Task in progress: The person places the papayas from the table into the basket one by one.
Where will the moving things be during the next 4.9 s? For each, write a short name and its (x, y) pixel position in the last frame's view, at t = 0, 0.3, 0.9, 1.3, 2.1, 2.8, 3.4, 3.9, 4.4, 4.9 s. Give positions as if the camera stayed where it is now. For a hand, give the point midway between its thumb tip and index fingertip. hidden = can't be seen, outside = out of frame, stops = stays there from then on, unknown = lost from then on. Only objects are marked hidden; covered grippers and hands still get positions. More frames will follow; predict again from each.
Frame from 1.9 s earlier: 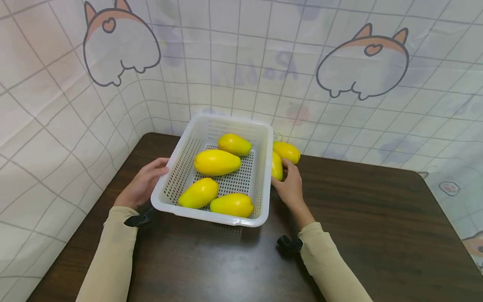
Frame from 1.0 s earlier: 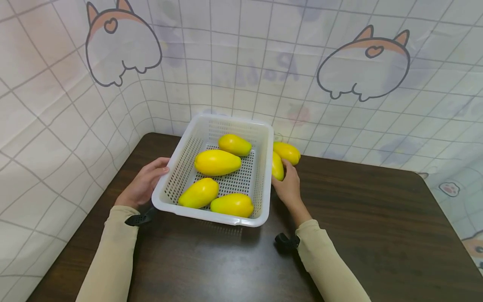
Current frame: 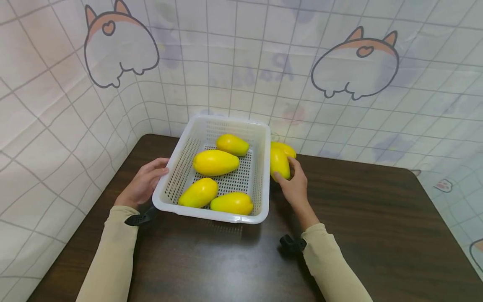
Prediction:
yellow papaya with green tip: (278, 164) (282, 162) (286, 159) (282, 156) (269, 156) (261, 158) (247, 165) stops
right hand: (279, 164) (284, 164) (289, 160) (286, 158) (274, 159) (268, 160) (266, 159) (278, 158) (289, 158) (294, 158)

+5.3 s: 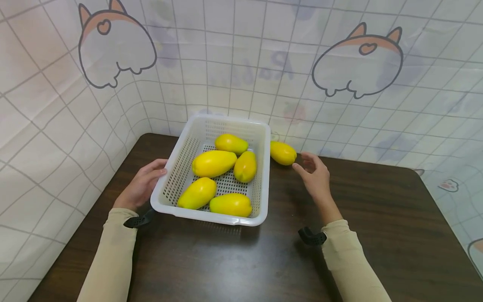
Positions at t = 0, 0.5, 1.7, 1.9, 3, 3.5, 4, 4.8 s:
right hand: (295, 158) (296, 159) (291, 156) (290, 154) (284, 152) (284, 152) (284, 152) (288, 150)

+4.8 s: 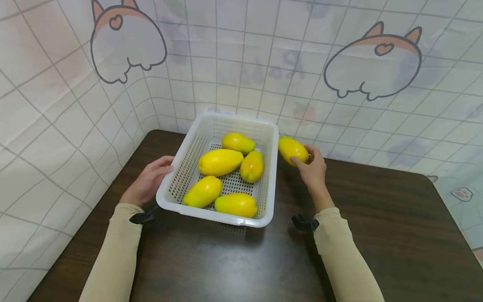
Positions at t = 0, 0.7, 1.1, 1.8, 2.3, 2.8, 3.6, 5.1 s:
yellow papaya with green tip: (293, 151) (296, 148) (296, 146) (287, 145) (280, 148) (272, 152) (261, 160) (251, 166)
right hand: (296, 151) (300, 149) (300, 148) (292, 147) (286, 149) (280, 151) (270, 157) (257, 164)

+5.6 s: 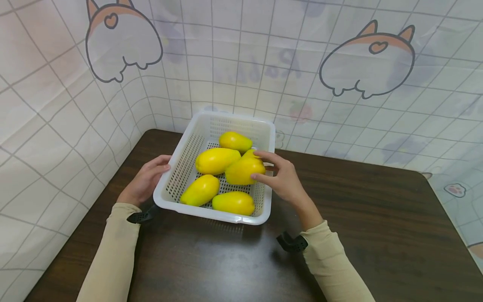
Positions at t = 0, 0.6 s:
yellow papaya with green tip: (244, 171) (238, 180)

